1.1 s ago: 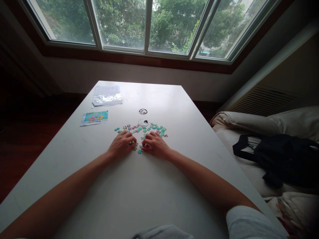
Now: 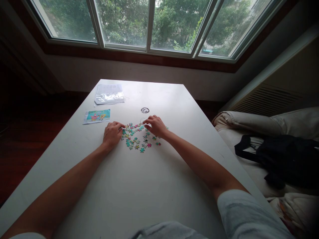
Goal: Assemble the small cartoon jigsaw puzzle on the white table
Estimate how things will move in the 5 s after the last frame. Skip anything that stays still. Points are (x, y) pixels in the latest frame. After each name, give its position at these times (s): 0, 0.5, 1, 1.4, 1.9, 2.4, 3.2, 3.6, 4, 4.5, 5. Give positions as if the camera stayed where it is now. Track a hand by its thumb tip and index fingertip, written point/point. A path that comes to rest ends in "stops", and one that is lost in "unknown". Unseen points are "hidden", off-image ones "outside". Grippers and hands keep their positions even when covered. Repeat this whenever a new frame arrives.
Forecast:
left hand: (122, 129)/(125, 128) (127, 135)/(129, 134) (127, 137)/(129, 136) (128, 138)/(130, 137) (128, 138)/(128, 137) (129, 137)/(131, 136) (129, 137)/(132, 136) (129, 137)/(131, 135) (136, 135)/(136, 133) (143, 133)/(143, 129) (140, 134)/(141, 134)
right hand: (145, 126)/(143, 125) (141, 125)/(139, 124) (142, 127)/(141, 125) (142, 130)/(139, 130) (141, 133)/(139, 134) (146, 134)/(146, 135) (147, 134)/(147, 135) (147, 134)/(147, 136) (147, 134)/(147, 135) (147, 132)/(148, 131) (147, 134)/(145, 132)

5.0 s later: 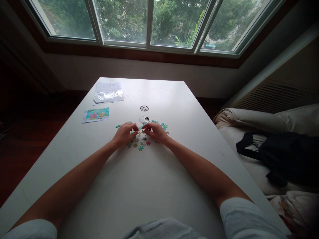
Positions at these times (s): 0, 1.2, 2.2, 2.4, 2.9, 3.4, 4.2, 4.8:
left hand: (138, 132)/(138, 132) (140, 135)/(140, 132) (140, 135)/(140, 132) (139, 135)/(141, 132) (140, 136)/(143, 136) (140, 136)/(143, 136) (139, 135)/(140, 136) (139, 133)/(141, 134)
right hand: (145, 131)/(142, 130) (144, 132)/(143, 133) (148, 128)/(145, 129) (153, 125)/(150, 126) (161, 126)/(159, 126) (154, 137)/(153, 137) (154, 135)/(152, 134) (149, 133)/(148, 133)

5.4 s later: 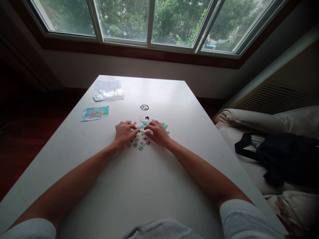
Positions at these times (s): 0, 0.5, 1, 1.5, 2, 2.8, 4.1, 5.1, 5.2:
pile of colorful jigsaw pieces: (141, 135) (141, 135) (141, 135) (141, 135) (141, 135) (142, 128) (138, 129) (142, 128) (142, 128)
left hand: (138, 129)/(137, 131) (139, 130)/(138, 132) (139, 131)/(137, 133) (139, 130)/(138, 131) (134, 128)/(135, 129) (148, 147)/(151, 143) (131, 156)/(139, 141) (137, 131)/(132, 119) (137, 131)/(133, 119)
right hand: (146, 132)/(145, 131) (145, 134)/(144, 132) (144, 134)/(144, 133) (144, 134)/(144, 132) (160, 119)/(159, 121) (159, 123)/(158, 122) (148, 130)/(150, 120) stops

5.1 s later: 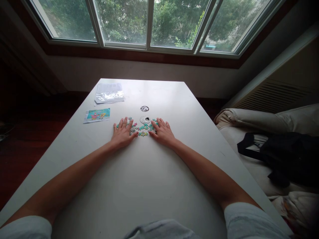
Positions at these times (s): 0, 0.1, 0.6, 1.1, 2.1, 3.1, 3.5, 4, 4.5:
pile of colorful jigsaw pieces: (142, 128) (143, 128) (145, 127) (143, 127) (146, 126) (146, 125) (147, 123) (145, 120) (145, 120)
left hand: (137, 132)/(133, 120) (138, 132)/(134, 120) (138, 132)/(140, 121) (137, 127)/(138, 117) (141, 128)/(140, 118) (141, 132)/(144, 123) (141, 133)/(145, 123) (132, 116)/(132, 114) (138, 115)/(136, 115)

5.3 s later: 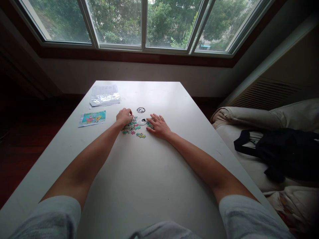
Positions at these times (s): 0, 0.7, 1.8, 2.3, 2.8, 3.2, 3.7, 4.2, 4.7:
dark multicolored jigsaw piece: (132, 115) (132, 113) (145, 126) (147, 125) (145, 127) (142, 135) (142, 135) (143, 137) (146, 137)
left hand: (133, 117)/(132, 115) (132, 115)/(134, 112) (142, 128)/(143, 126) (142, 131)/(142, 133) (140, 129)/(141, 129) (140, 129)/(141, 129) (139, 128)/(140, 128) (139, 130)/(141, 130) (139, 131)/(141, 130)
right hand: (147, 128)/(147, 119) (149, 126)/(148, 118) (148, 127)/(147, 127) (149, 126)/(148, 123) (148, 129)/(145, 127) (146, 130)/(143, 130) (143, 137)/(146, 135) (144, 137)/(143, 136) (147, 137)/(146, 138)

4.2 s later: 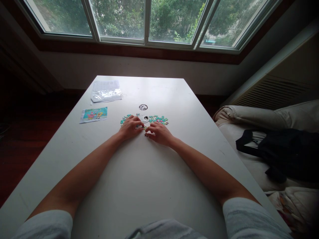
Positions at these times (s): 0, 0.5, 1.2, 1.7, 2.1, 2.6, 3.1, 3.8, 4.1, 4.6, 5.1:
dark multicolored jigsaw piece: (146, 135) (149, 135) (153, 132) (151, 132) (150, 134) (149, 137) stops
right hand: (147, 135)/(146, 134) (150, 135)/(149, 136) (153, 134)/(154, 132) (151, 134)/(151, 133) (150, 136)/(152, 134) (151, 133)/(149, 132) (150, 132)/(149, 131) (150, 132)/(150, 131) (149, 133)/(148, 131) stops

